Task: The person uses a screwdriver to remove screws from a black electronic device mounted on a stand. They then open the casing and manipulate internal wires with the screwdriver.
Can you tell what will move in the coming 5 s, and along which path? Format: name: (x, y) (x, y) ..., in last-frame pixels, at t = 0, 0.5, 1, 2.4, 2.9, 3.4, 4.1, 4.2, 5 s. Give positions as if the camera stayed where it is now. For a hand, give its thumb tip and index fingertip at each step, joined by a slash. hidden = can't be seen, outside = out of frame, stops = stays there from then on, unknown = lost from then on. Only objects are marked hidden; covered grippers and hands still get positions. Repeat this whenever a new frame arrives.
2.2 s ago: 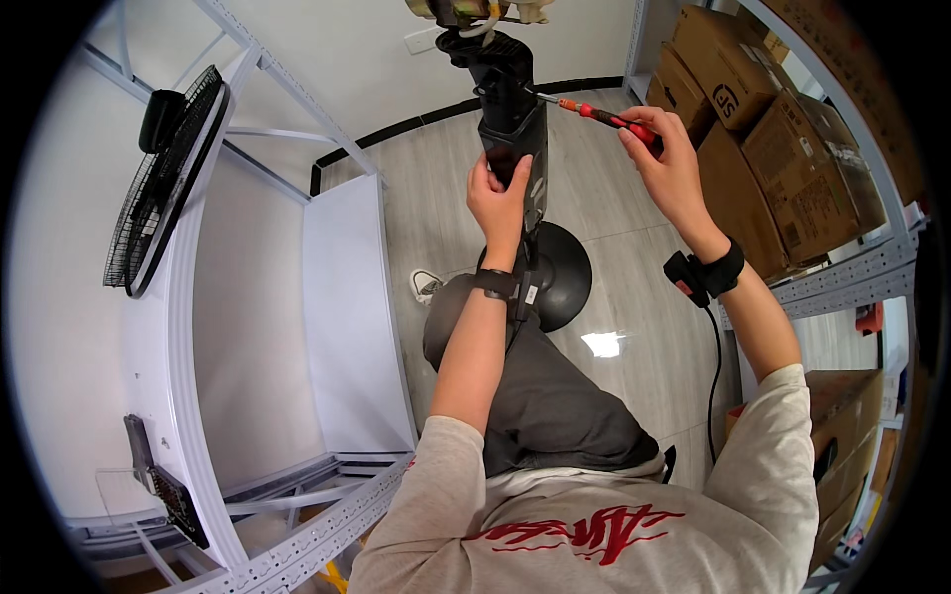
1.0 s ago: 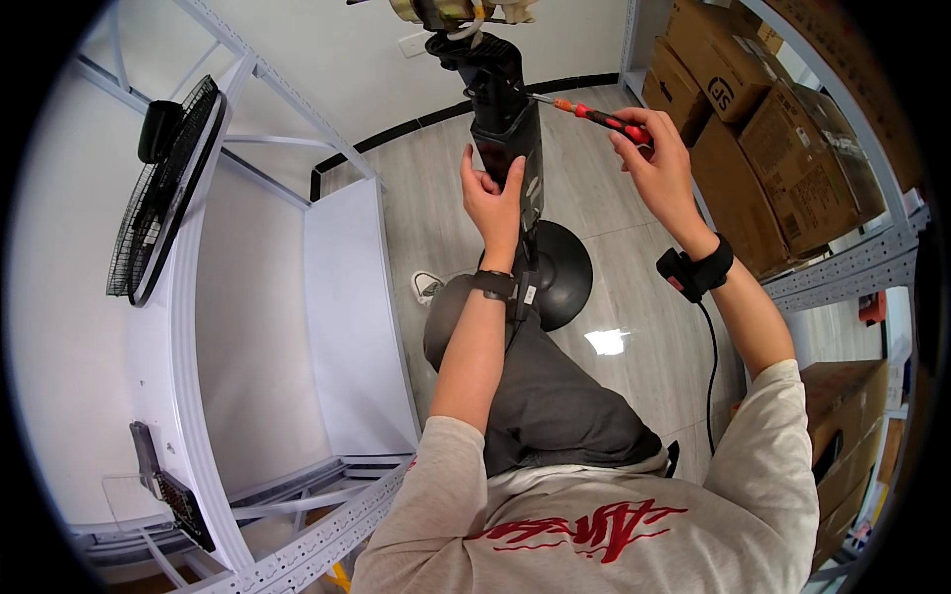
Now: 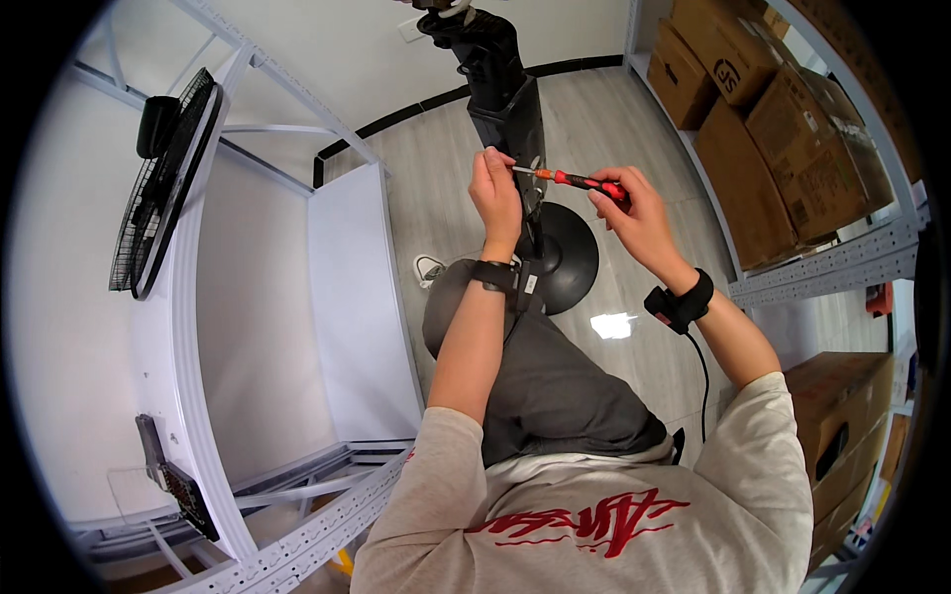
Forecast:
left hand: (488, 152)/(507, 167) (463, 159)/(470, 155) (482, 158)/(485, 146) (485, 149)/(490, 145) stops
right hand: (596, 198)/(595, 182) (604, 192)/(608, 182) (590, 188)/(593, 182) (604, 175)/(604, 217) (591, 192)/(606, 198) (596, 188)/(607, 212) (596, 190)/(608, 202) (596, 188)/(608, 199) (590, 191)/(604, 217)

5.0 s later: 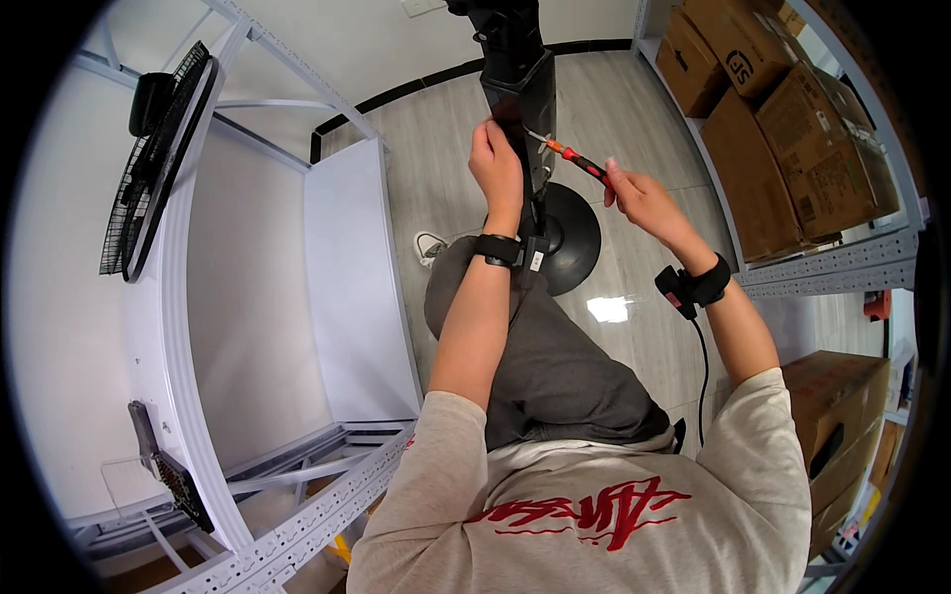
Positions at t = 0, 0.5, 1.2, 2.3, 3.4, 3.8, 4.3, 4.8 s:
red and black screwdriver: (580, 162) (579, 161) (585, 159) (612, 162) (597, 161) (622, 120) (608, 115) (603, 115)
right hand: (603, 171)/(615, 199) (604, 173)/(617, 208) (608, 169)/(608, 188) (633, 177)/(633, 166) (621, 170)/(623, 159) (643, 133)/(644, 127) (631, 123)/(628, 120) (625, 124)/(624, 123)

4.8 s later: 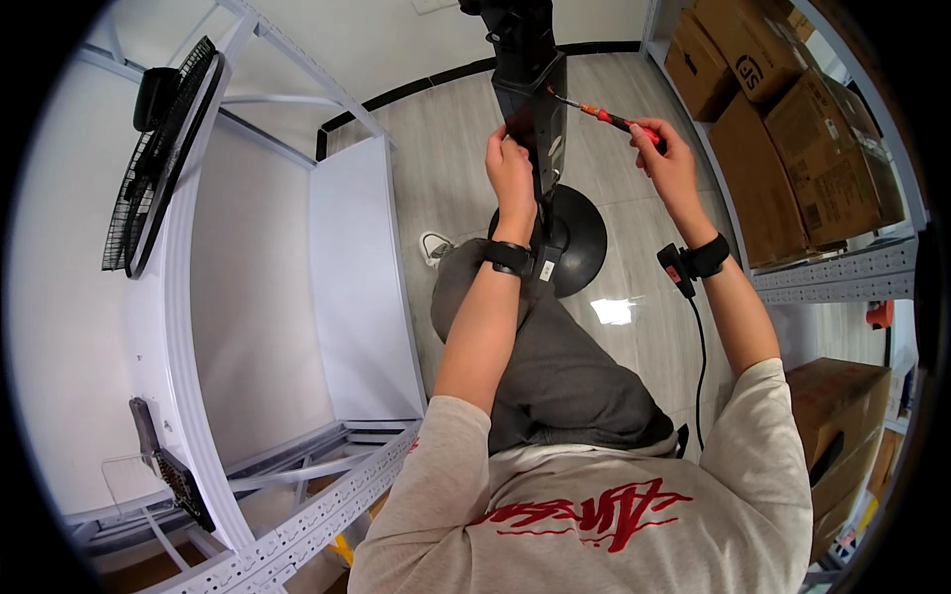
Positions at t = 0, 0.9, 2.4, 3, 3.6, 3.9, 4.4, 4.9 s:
right hand: (634, 128)/(633, 126) (626, 139)/(629, 125) (639, 136)/(644, 149) (633, 141)/(647, 150) (631, 145)/(647, 150) (638, 134)/(641, 170) (631, 144)/(643, 165) (634, 143)/(651, 150)

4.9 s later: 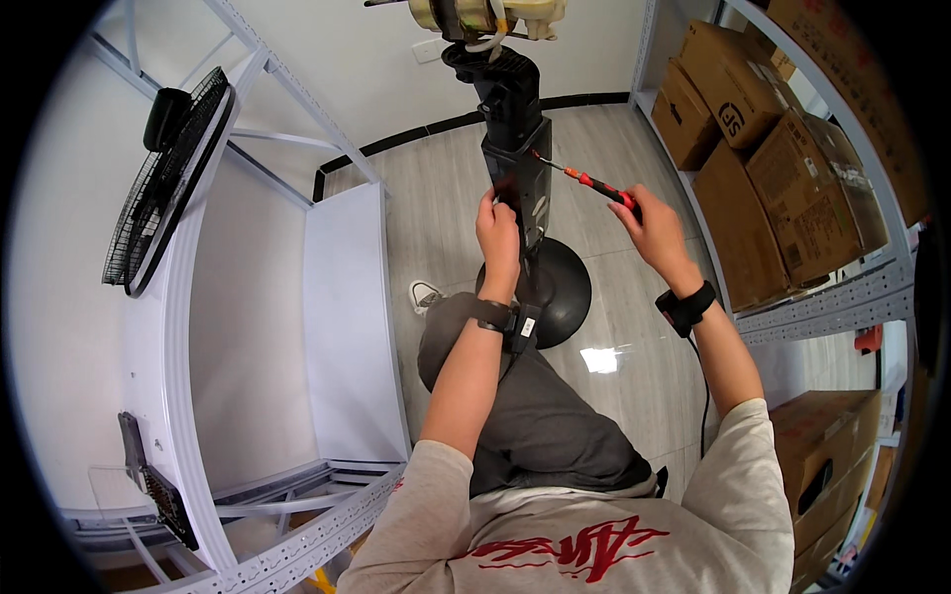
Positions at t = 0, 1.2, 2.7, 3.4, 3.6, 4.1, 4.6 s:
red and black screwdriver: (593, 184) (598, 185) (598, 187) (592, 188) (594, 187) (599, 185) (618, 197)
right hand: (616, 202)/(633, 208) (624, 197)/(629, 210) (617, 201)/(626, 209) (618, 197)/(616, 211) (617, 201)/(619, 205) (621, 197)/(619, 189) (641, 209)/(636, 200)

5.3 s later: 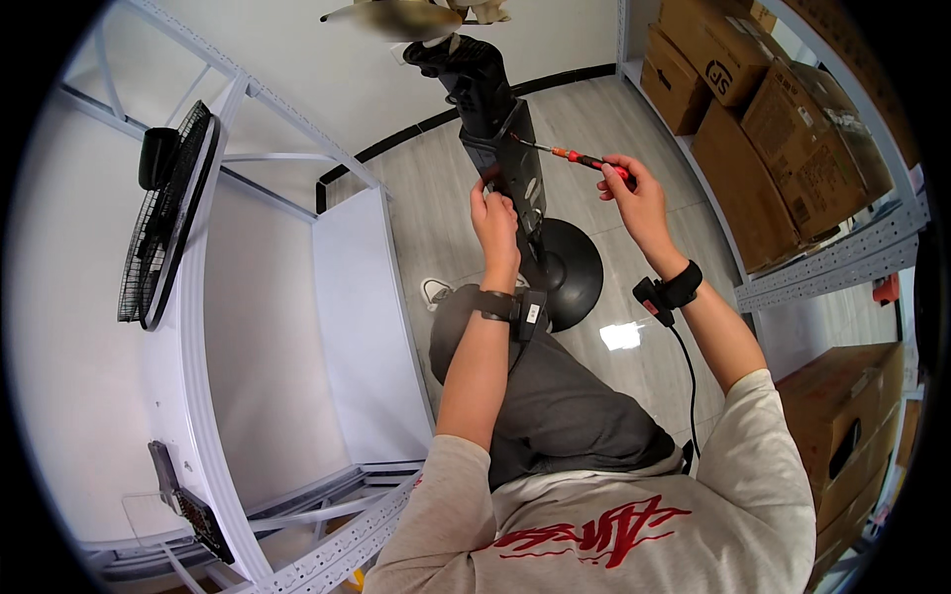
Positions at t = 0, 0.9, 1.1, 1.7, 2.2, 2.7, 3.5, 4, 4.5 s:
red and black screwdriver: (582, 159) (580, 157) (580, 159) (584, 158) (583, 157) (581, 164) (604, 199) (570, 226) (584, 228)
left hand: (496, 193)/(492, 173) (496, 193)/(491, 173) (496, 194)/(491, 174) (496, 193)/(491, 174) (495, 193)/(492, 174) (494, 194)/(491, 175) (500, 195)/(494, 174) (505, 203)/(485, 181) (483, 211)/(477, 194)
right hand: (607, 168)/(604, 162) (607, 168)/(603, 160) (606, 169)/(603, 161) (611, 158)/(608, 150) (607, 162)/(607, 161) (600, 171)/(600, 166) (628, 205)/(626, 201) (592, 227)/(589, 226) (601, 228)/(601, 228)

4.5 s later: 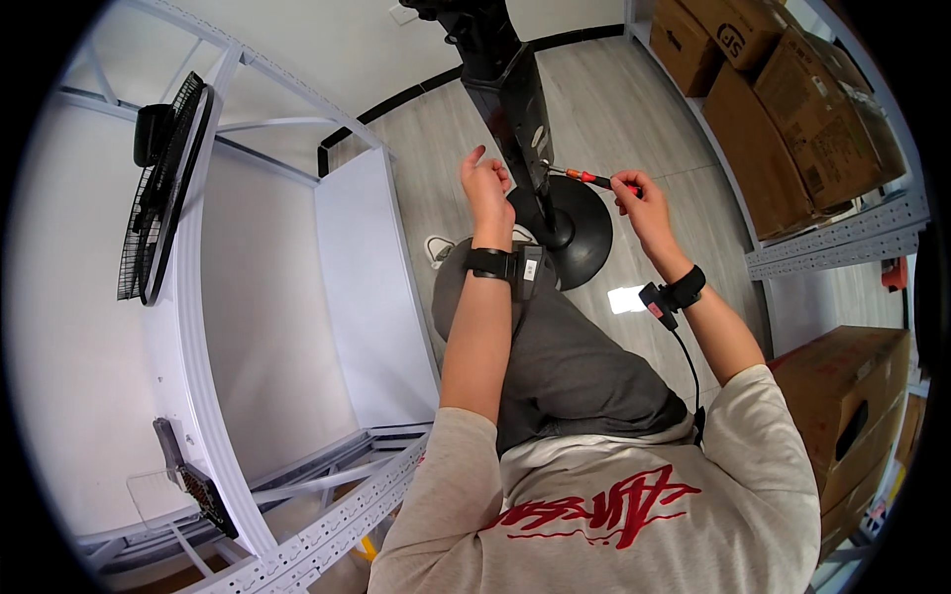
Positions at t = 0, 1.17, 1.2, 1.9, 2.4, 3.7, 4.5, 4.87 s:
red and black screwdriver: (594, 180) (568, 181) (568, 181) (570, 186) (574, 181) stops
left hand: (489, 162)/(483, 146) (505, 155)/(502, 141) (505, 155)/(502, 141) (512, 168)/(505, 146) (523, 175)/(507, 149) (545, 167)/(553, 176) (543, 162)/(559, 166) (544, 165)/(558, 165)
right hand: (612, 180)/(612, 180) (588, 186)/(586, 189) (587, 188)/(586, 191) (599, 180)/(588, 214) (589, 196)/(610, 193) (595, 186)/(596, 200) (605, 182)/(603, 201) (607, 184)/(604, 206)

